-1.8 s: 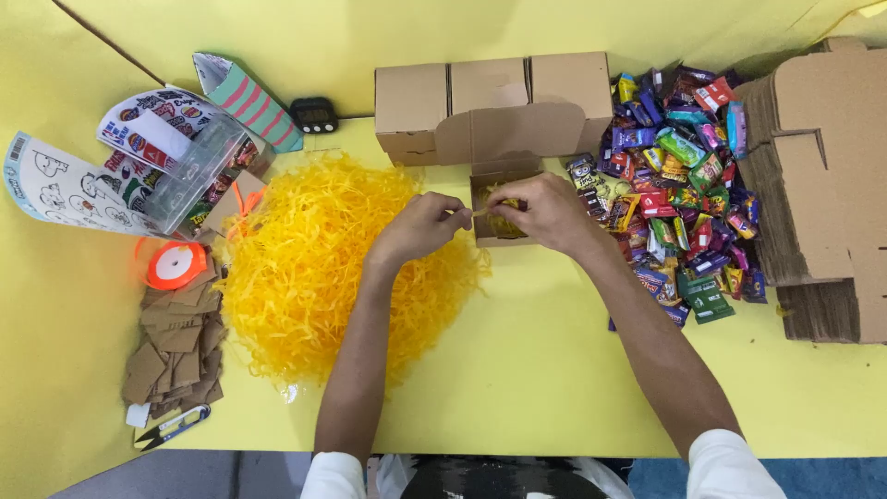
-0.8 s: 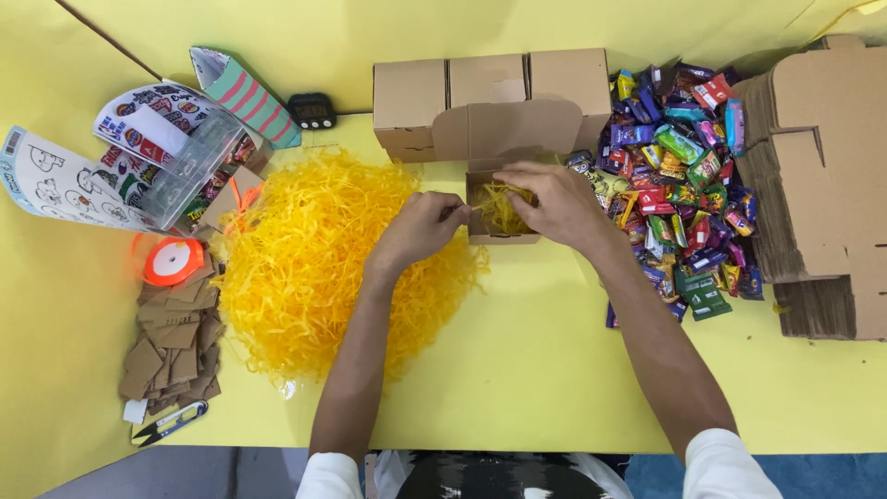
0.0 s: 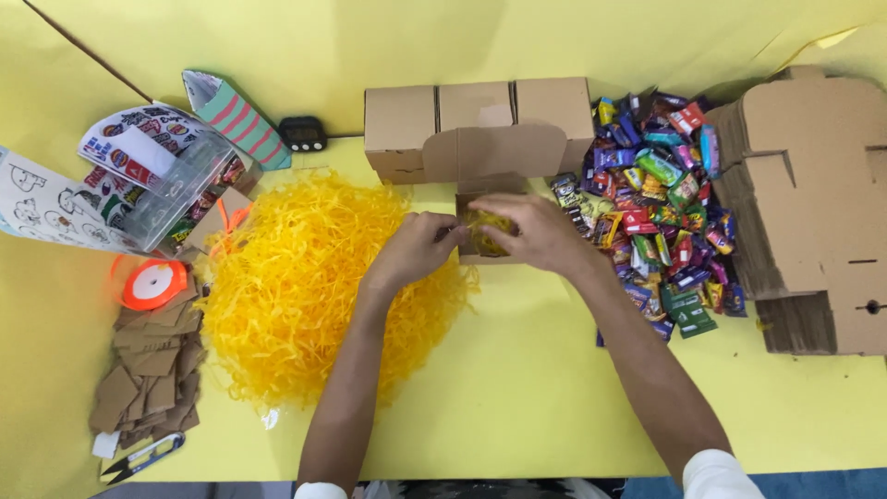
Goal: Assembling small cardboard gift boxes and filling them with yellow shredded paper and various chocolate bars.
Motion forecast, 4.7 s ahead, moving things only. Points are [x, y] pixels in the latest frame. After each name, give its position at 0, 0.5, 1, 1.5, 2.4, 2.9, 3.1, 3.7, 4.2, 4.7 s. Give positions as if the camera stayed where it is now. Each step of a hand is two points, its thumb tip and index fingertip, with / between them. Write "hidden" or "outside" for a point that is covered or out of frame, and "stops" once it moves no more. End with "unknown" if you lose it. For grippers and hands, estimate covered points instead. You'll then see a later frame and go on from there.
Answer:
right hand: [485, 228]/[468, 213] [491, 222]/[479, 221] [489, 226]/[474, 222] [492, 219]/[479, 213] [479, 233]/[463, 228] [478, 238]/[460, 227] [477, 234]/[467, 231] [481, 235]/[465, 231] [474, 245]/[465, 231] [492, 225]/[485, 211]

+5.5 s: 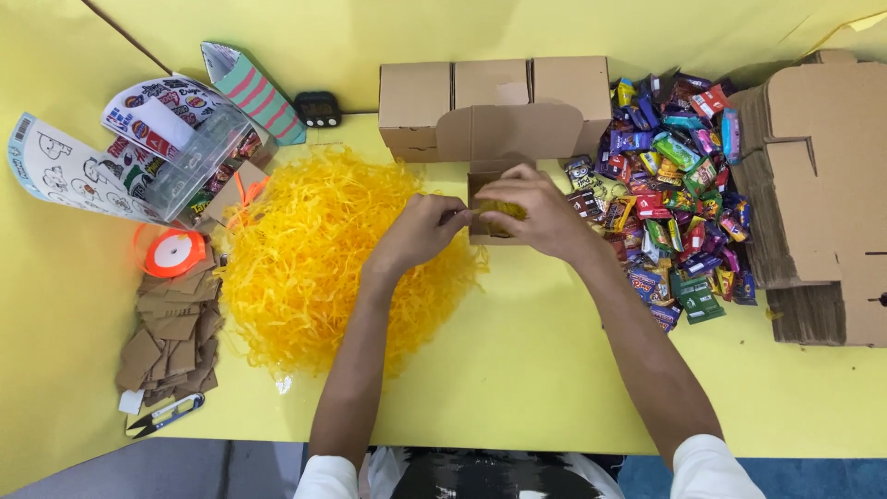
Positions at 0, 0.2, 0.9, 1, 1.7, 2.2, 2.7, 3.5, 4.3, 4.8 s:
left hand: [465, 218]/[468, 228] [467, 216]/[469, 228] [459, 223]/[466, 225] [454, 225]/[460, 228] [445, 222]/[453, 227] [461, 221]/[467, 224] [453, 220]/[462, 221] [455, 219]/[461, 216] [475, 219]/[477, 215] [479, 220]/[478, 225]
right hand: [485, 214]/[474, 199] [485, 216]/[471, 215] [481, 216]/[468, 214] [488, 213]/[478, 210] [486, 208]/[473, 205] [479, 214]/[468, 212] [489, 202]/[484, 196] [509, 196]/[502, 192] [512, 215]/[491, 215] [522, 210]/[510, 210]

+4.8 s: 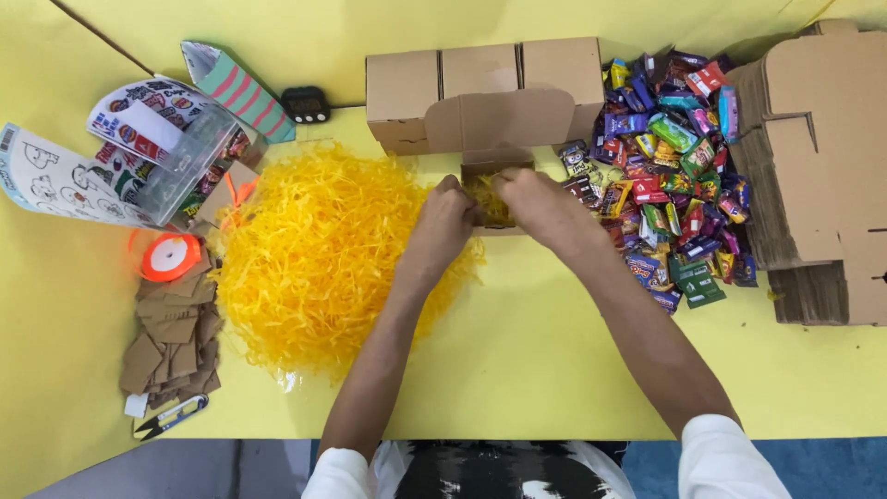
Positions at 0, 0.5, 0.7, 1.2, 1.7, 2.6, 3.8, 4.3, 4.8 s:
small clump of yellow shredded paper: [491, 198] [512, 200] stops
orange-yellow mini chocolate bar: hidden hidden hidden hidden [592, 147] [497, 186] hidden [488, 182] [488, 182]
red and white mini chocolate bar: [583, 191] [583, 191] [583, 191] [583, 191] [583, 191] [583, 191] [583, 191] [585, 182] [590, 154]
left hand: [474, 212]/[473, 218] [490, 197]/[484, 189] [512, 169]/[502, 172] [543, 143]/[545, 147] [522, 152]/[522, 135] [462, 202]/[458, 190] [547, 149]/[550, 152] [582, 141]/[594, 127] [584, 170]/[594, 156]
right hand: [516, 201]/[505, 201] [559, 155]/[526, 151] [617, 133]/[604, 116] [589, 196]/[593, 196] [610, 143]/[595, 134] [504, 184]/[499, 168] [591, 155]/[579, 149] [577, 195]/[581, 172] [593, 163]/[593, 118]

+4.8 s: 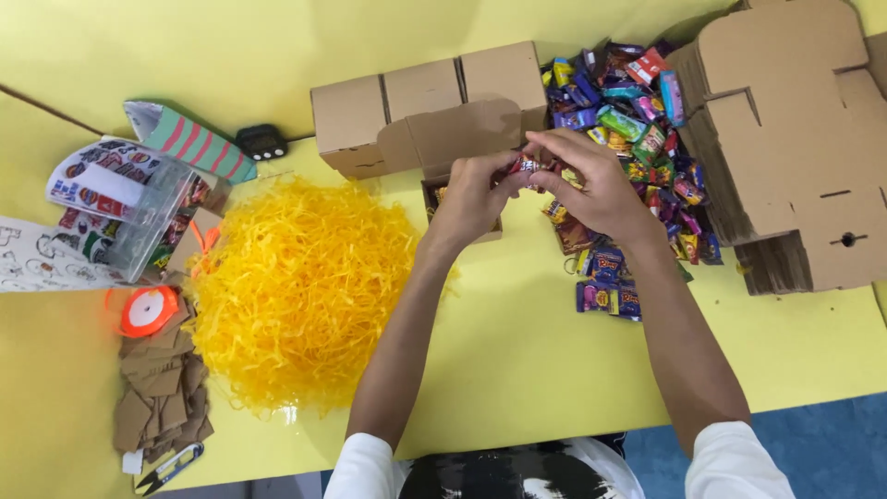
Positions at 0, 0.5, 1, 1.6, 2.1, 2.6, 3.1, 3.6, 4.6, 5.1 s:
red and white mini chocolate bar: [527, 165] [461, 187] [457, 181] [460, 197] [462, 196] [462, 194] [467, 193] stops
black and white mini chocolate bar: [521, 161] [521, 161] [521, 161] [521, 161] [521, 161] [521, 161] [521, 161] [533, 160] [499, 204] [443, 225]
left hand: [527, 178]/[534, 164] [460, 191]/[460, 176] [436, 208]/[439, 194] [443, 213]/[441, 200] [440, 212]/[440, 196] [436, 204]/[435, 196] [513, 170]/[514, 168] [527, 193]/[536, 185] [472, 199]/[497, 191] [408, 158]/[434, 159]
right hand: [532, 173]/[524, 130] [463, 187]/[446, 171] [464, 181]/[452, 167] [469, 201]/[470, 194] [469, 210]/[470, 198] [473, 188]/[474, 186] [600, 103]/[574, 128] [623, 117]/[601, 143] [491, 192]/[480, 164] [440, 211]/[436, 204]

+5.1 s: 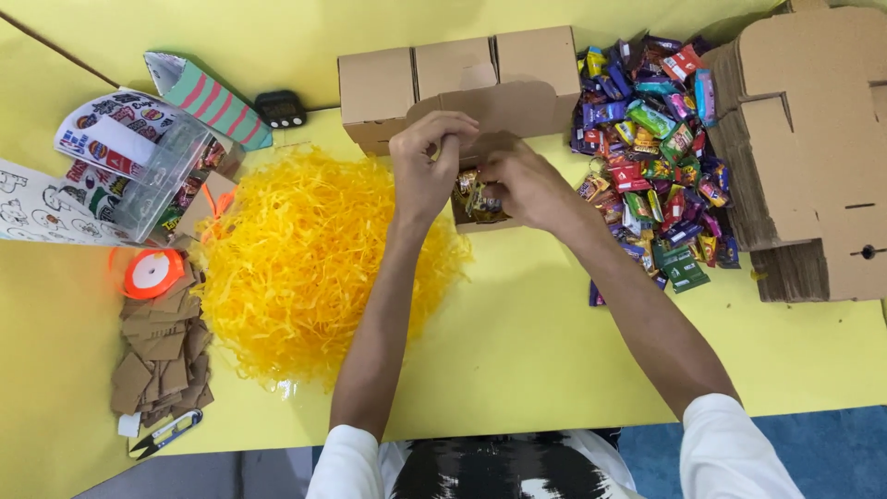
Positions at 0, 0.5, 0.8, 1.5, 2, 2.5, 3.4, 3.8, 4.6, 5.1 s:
small cardboard gift box: [488, 184] [488, 184] [488, 184] [488, 181] [491, 183] [492, 182] [504, 173] [497, 174] [507, 164] [497, 178]
left hand: [451, 130]/[479, 134] [439, 138]/[465, 143] [429, 145]/[452, 147] [441, 168]/[404, 136] [456, 163]/[449, 136] [461, 160]/[457, 161] [484, 142]/[460, 116] [445, 139]/[454, 124] [463, 141]/[469, 112] [460, 149]/[461, 137]
right hand: [473, 190]/[468, 183] [468, 194]/[476, 194] [470, 183]/[478, 182] [545, 130]/[561, 105] [523, 143]/[531, 127] [525, 145]/[531, 127] [573, 125]/[555, 122] [558, 123]/[539, 131] [558, 114]/[535, 102] [564, 128]/[514, 126]

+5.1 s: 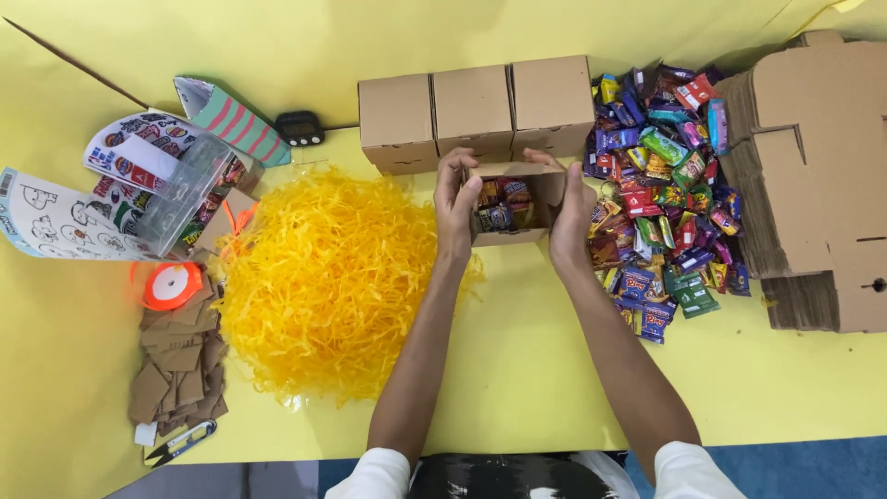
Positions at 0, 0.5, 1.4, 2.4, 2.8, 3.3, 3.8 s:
small cardboard gift box: [510, 201] [512, 201] [508, 188] stops
left hand: [476, 177]/[476, 164] [483, 192]/[489, 168] [483, 187]/[475, 157] [476, 195]/[470, 165] stops
right hand: [580, 161]/[529, 156] [543, 187]/[534, 174] [519, 193]/[538, 159] [512, 196]/[530, 165] [516, 195]/[529, 164] [519, 196]/[528, 168] [515, 195]/[521, 171]

